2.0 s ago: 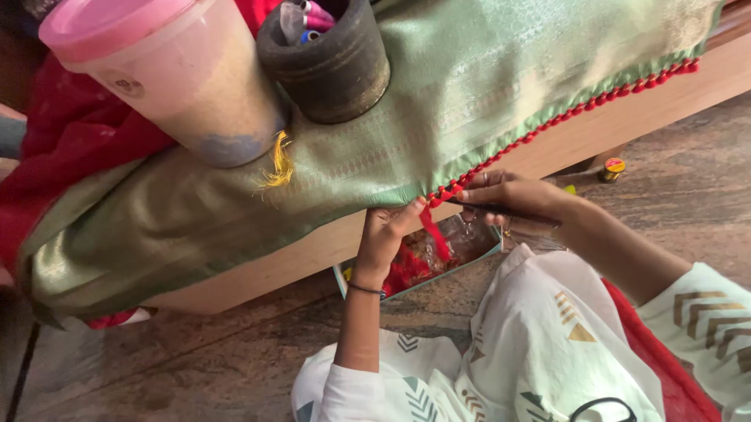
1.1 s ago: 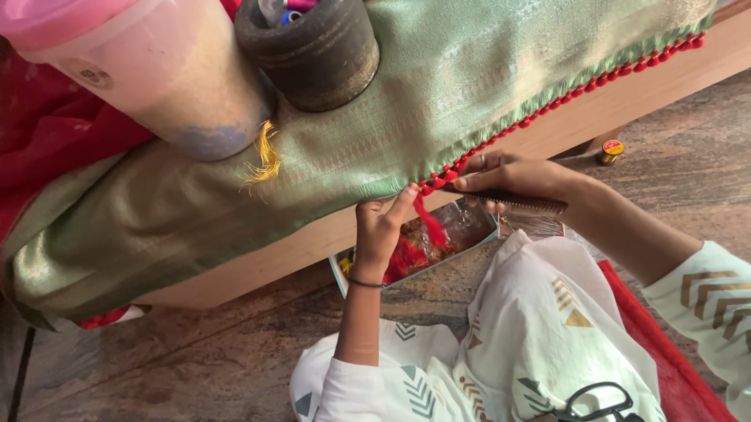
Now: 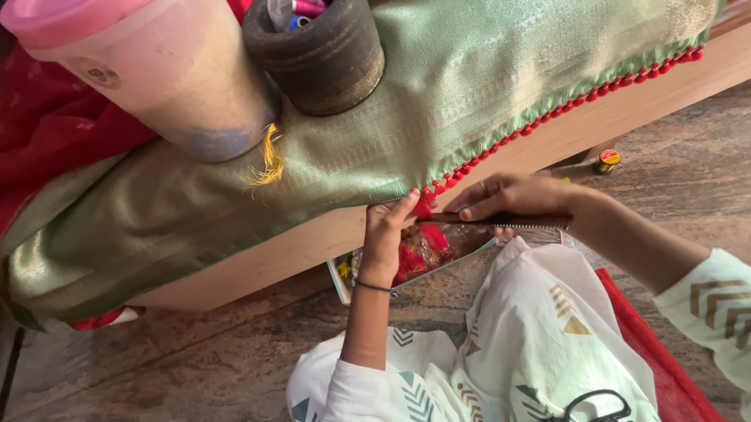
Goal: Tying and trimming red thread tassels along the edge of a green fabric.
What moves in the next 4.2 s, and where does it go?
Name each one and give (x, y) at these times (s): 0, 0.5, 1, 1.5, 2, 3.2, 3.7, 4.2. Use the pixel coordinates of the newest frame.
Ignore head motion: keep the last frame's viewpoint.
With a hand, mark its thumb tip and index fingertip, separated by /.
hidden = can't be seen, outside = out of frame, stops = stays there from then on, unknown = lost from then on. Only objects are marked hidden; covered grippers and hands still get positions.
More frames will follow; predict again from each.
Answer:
dark brown comb: (498, 220) (467, 363) stops
red thread bundle: (431, 227) (425, 234) (429, 238) (422, 235) (411, 255) (404, 235) stops
left hand: (412, 194)/(425, 198) (417, 205)/(428, 202) (414, 213)/(412, 194) (415, 203)/(423, 201) (405, 207)/(409, 201) (400, 199)/(401, 199) (394, 196)/(394, 197) (395, 201)/(394, 198)
right hand: (469, 217)/(451, 216) (491, 302)/(487, 296) (420, 201)/(421, 223) (425, 212)/(412, 215) (418, 191)/(409, 184) unknown

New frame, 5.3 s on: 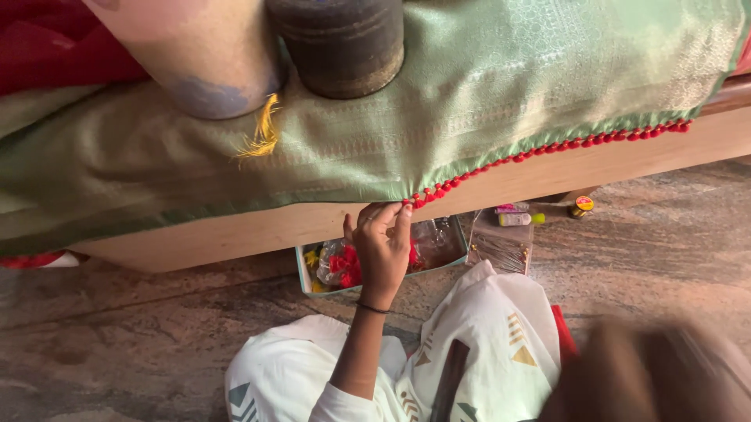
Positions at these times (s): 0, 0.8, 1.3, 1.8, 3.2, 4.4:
red thread bundle: (412, 250) (424, 248) (420, 250) (423, 249) (421, 267) (413, 259)
left hand: (410, 208)/(410, 209) (417, 216)/(426, 217) (419, 217)/(429, 216) (420, 219)/(428, 219) (411, 224)/(419, 223) (405, 220)/(412, 218)
right hand: (541, 407)/(533, 405) (436, 208)/(429, 208) (441, 211)/(431, 211) (437, 213)/(429, 209) (430, 222)/(418, 216) (422, 221)/(413, 211)

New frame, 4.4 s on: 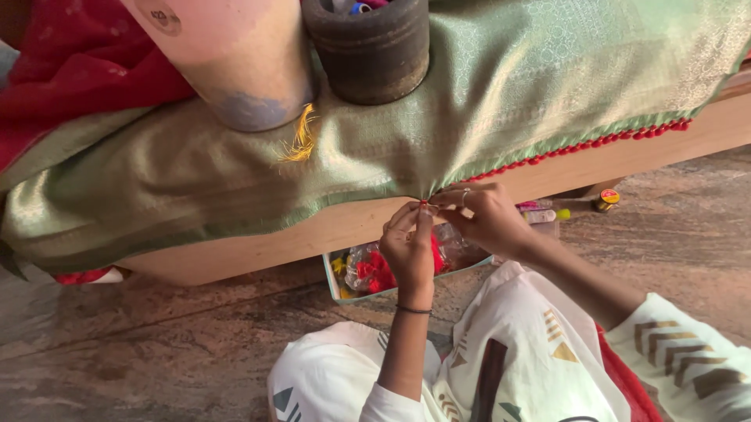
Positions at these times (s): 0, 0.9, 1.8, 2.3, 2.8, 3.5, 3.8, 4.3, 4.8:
red thread bundle: (435, 250) (424, 234) (425, 232) (435, 244) (435, 238) (429, 235) (440, 238) (438, 244) (444, 237)
left hand: (425, 211)/(432, 209) (431, 212)/(427, 204) (445, 209)/(433, 208) (428, 208)/(433, 217) (432, 206)/(432, 210) (421, 198)/(421, 201) (431, 206)/(429, 201) (430, 208)/(424, 206) (420, 202)/(425, 207)
right hand: (442, 211)/(433, 202) (422, 199)/(411, 193) (453, 225)/(430, 210) (451, 196)/(448, 196) (442, 196)/(439, 201) (444, 208)/(443, 205) (446, 202)/(445, 199) (438, 213)/(437, 204) (440, 212)/(445, 201)

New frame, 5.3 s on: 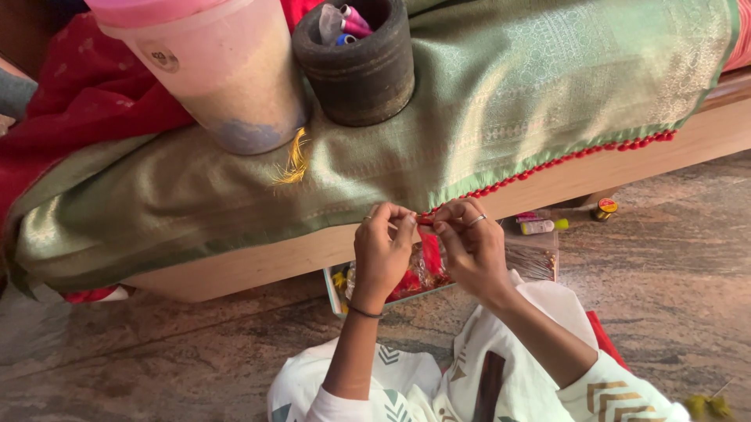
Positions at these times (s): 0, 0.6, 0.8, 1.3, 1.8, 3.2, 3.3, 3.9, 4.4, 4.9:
black-handled scissors: hidden hidden hidden outside outside outside outside outside outside (565, 353)
red thread bundle: (429, 249) (437, 251) (429, 246) (432, 261) (427, 245) (441, 246) (441, 243) (441, 245) (430, 226) (427, 242)
left hand: (412, 215)/(406, 219) (425, 220)/(423, 219) (413, 213)/(415, 212) (418, 215)/(412, 207) (413, 211)/(414, 210) (422, 192)/(434, 215) (427, 192)/(434, 215) (425, 219)/(416, 206) (443, 214)/(419, 222) (396, 224)/(400, 229)
right hand: (440, 224)/(438, 218) (437, 214)/(434, 215) (431, 214)/(430, 179) (429, 210)/(419, 200) (434, 213)/(428, 203) (442, 191)/(441, 194) (444, 190)/(443, 194) (456, 312)/(459, 301) outside (548, 375)/(573, 377)

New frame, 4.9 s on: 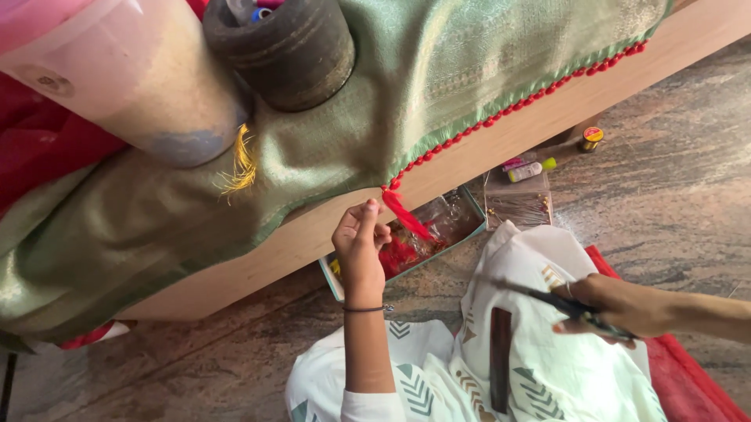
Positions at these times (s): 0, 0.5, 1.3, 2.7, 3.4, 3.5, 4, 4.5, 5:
black-handled scissors: (563, 306) (496, 270) (501, 269) (543, 193) (548, 187) (550, 188) (531, 181) stops
red thread bundle: (406, 217) (401, 228) (406, 225) (420, 232) (419, 224) (415, 222) (415, 233) (413, 222) (414, 226)
left hand: (370, 204)/(376, 209) (372, 209)/(374, 209) (374, 209)/(377, 213) (403, 202)/(413, 196) (397, 203)/(404, 188) (389, 191)/(402, 184) (401, 203)/(413, 198) (402, 204)/(399, 183) (394, 189)/(405, 187)
right hand: (554, 327)/(580, 323) (534, 288)/(548, 306) (516, 297)/(539, 306) (577, 232)/(592, 214) (588, 227)/(606, 203) (596, 225)/(612, 207) (582, 221)/(612, 200) (581, 223)/(591, 192) (570, 221)/(584, 190)

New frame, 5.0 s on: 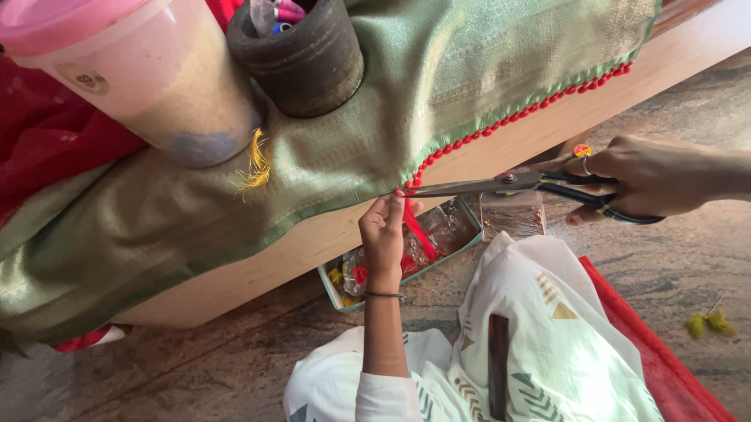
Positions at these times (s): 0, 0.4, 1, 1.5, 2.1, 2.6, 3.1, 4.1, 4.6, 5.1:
black-handled scissors: (530, 183) (531, 180) (510, 178) (506, 182) (506, 184) (507, 186) (508, 187) (544, 406) stops
red thread bundle: (418, 231) (421, 236) (420, 239) (417, 241) (415, 241) (420, 241) (419, 240) (440, 258) (497, 291) (505, 290)
left hand: (398, 195)/(409, 194) (404, 203)/(416, 196) (402, 206)/(415, 200) (401, 208)/(413, 206) (402, 210)/(414, 210) (404, 207)/(417, 208) (401, 205)/(414, 205) (413, 227)/(425, 224) (367, 252)/(365, 251) (356, 219)/(365, 228)
right hand: (567, 225)/(580, 197) (575, 218)/(575, 188) (559, 206)/(559, 181) (554, 214)/(576, 188) (558, 220)/(563, 187) (555, 217)/(544, 188) (558, 225)/(545, 196) (471, 292)/(463, 258) (518, 305)/(526, 294) (566, 317)/(567, 314)

